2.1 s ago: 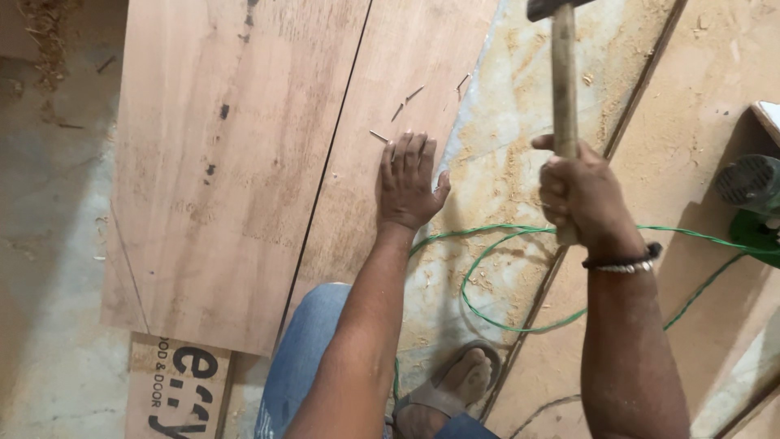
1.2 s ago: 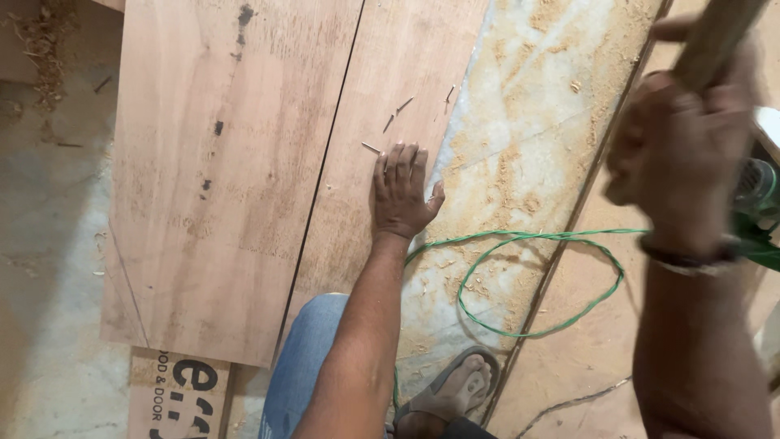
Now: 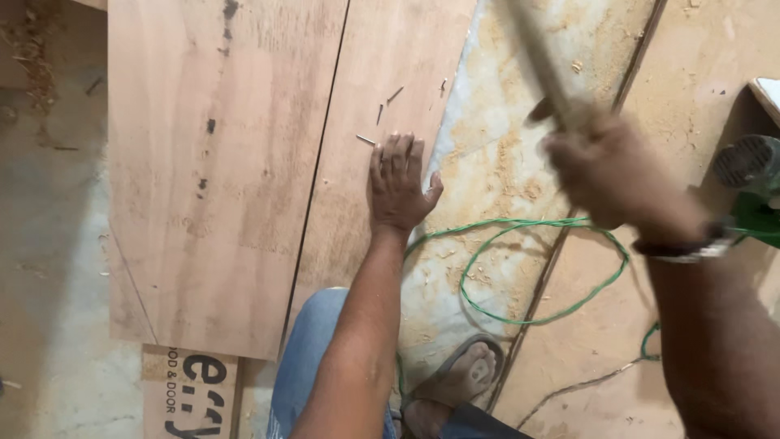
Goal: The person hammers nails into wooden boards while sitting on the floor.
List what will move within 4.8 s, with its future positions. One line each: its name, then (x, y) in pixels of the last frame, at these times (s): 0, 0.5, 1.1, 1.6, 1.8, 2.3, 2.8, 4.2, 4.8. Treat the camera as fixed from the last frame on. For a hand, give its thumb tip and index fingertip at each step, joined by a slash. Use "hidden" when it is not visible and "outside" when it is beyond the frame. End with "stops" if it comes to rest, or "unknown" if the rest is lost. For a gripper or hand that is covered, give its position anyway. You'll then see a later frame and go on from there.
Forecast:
wooden-handled hammer: (546, 71) (653, 44) (682, 69) (501, 100) (566, 59) (584, 42) (677, 74) (665, 86) (638, 98)
left hand: (436, 178)/(419, 144) (436, 177)/(419, 144) (437, 175)/(419, 143) (438, 177)/(419, 145) (437, 181)/(419, 150) (437, 175)/(417, 142) (438, 174)/(418, 142) (441, 176)/(423, 144) (394, 162)/(383, 161)
right hand: (565, 147)/(550, 135) (599, 126)/(586, 123) (547, 153)/(542, 150) (536, 164)/(540, 142) (561, 162)/(555, 151) (557, 158)/(552, 150) (555, 157)/(551, 148) (635, 152)/(676, 126) (621, 149)/(665, 122)

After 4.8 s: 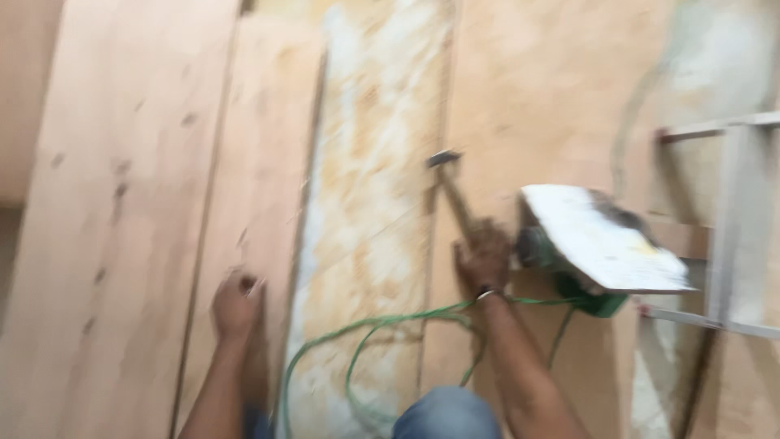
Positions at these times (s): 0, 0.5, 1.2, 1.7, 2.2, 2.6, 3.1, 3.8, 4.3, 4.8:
wooden-handled hammer: (458, 205) (457, 203) (464, 198) (466, 200) (469, 205) (469, 205) (421, 179) (324, 171) (367, 169) (366, 169)
small steel nail: hidden (272, 283) (272, 283) (274, 270) (295, 144) (298, 139) (300, 140) (298, 144) stops
left hand: (262, 280)/(254, 280) (257, 301)/(244, 297) (277, 285)/(261, 286) (276, 267)/(269, 268) (294, 145)/(293, 141) (295, 141)/(295, 137) (297, 140)/(296, 136) (298, 145)/(295, 137) (309, 153)/(288, 135) (317, 189)/(268, 150)
right hand: (459, 243)/(483, 220) (457, 243)/(479, 219) (464, 248)/(483, 224) (466, 249)/(481, 226) (465, 249)/(481, 224) (470, 245)/(483, 226) (396, 240)/(407, 225) (332, 212)/(338, 200) (363, 210)/(351, 212) (360, 197)/(347, 197)

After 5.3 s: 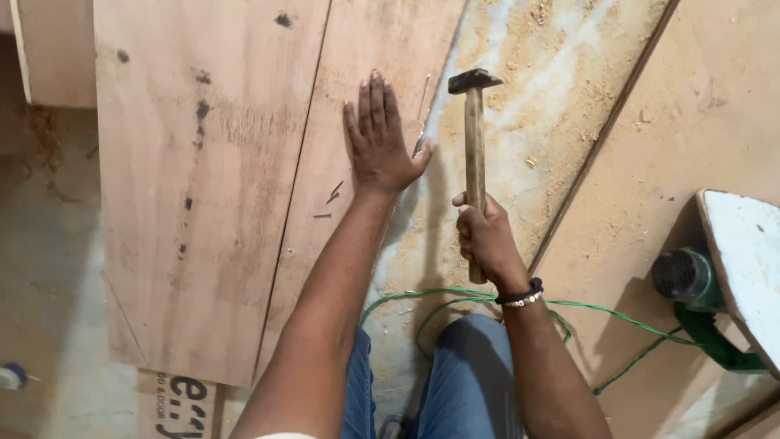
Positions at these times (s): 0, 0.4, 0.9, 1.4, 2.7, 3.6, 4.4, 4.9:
wooden-handled hammer: (475, 152) (523, 142) (479, 120) (568, 149) (460, 134) (601, 157) (622, 154) (623, 152)
small steel nail: (322, 216) (322, 216) (322, 216) (322, 216) (322, 216) (322, 216) (300, 213) (312, 209)
left hand: (427, 141)/(382, 83) (428, 140)/(381, 82) (432, 139)/(382, 81) (432, 141)/(382, 81) (432, 143)/(382, 85) (430, 138)/(382, 84) (331, 215)/(304, 206) (321, 214)/(308, 203)
right hand: (462, 206)/(455, 203) (479, 206)/(478, 196) (474, 188)/(471, 181) (483, 192)/(480, 180) (471, 188)/(479, 177) (576, 210)/(590, 207) (601, 211)/(624, 195) (602, 211)/(624, 196)

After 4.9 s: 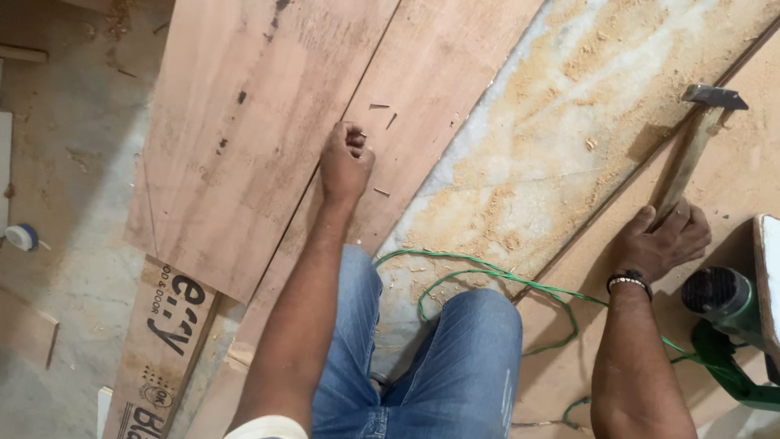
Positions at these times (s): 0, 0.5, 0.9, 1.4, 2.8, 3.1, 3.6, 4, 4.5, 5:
left hand: (367, 143)/(358, 129) (365, 138)/(356, 134) (380, 142)/(367, 136) (388, 135)/(382, 129) (372, 113)/(374, 109) (384, 111)/(375, 106) (377, 155)/(375, 155) (377, 189)/(380, 185) (380, 178)/(384, 187) (385, 197)/(377, 194)

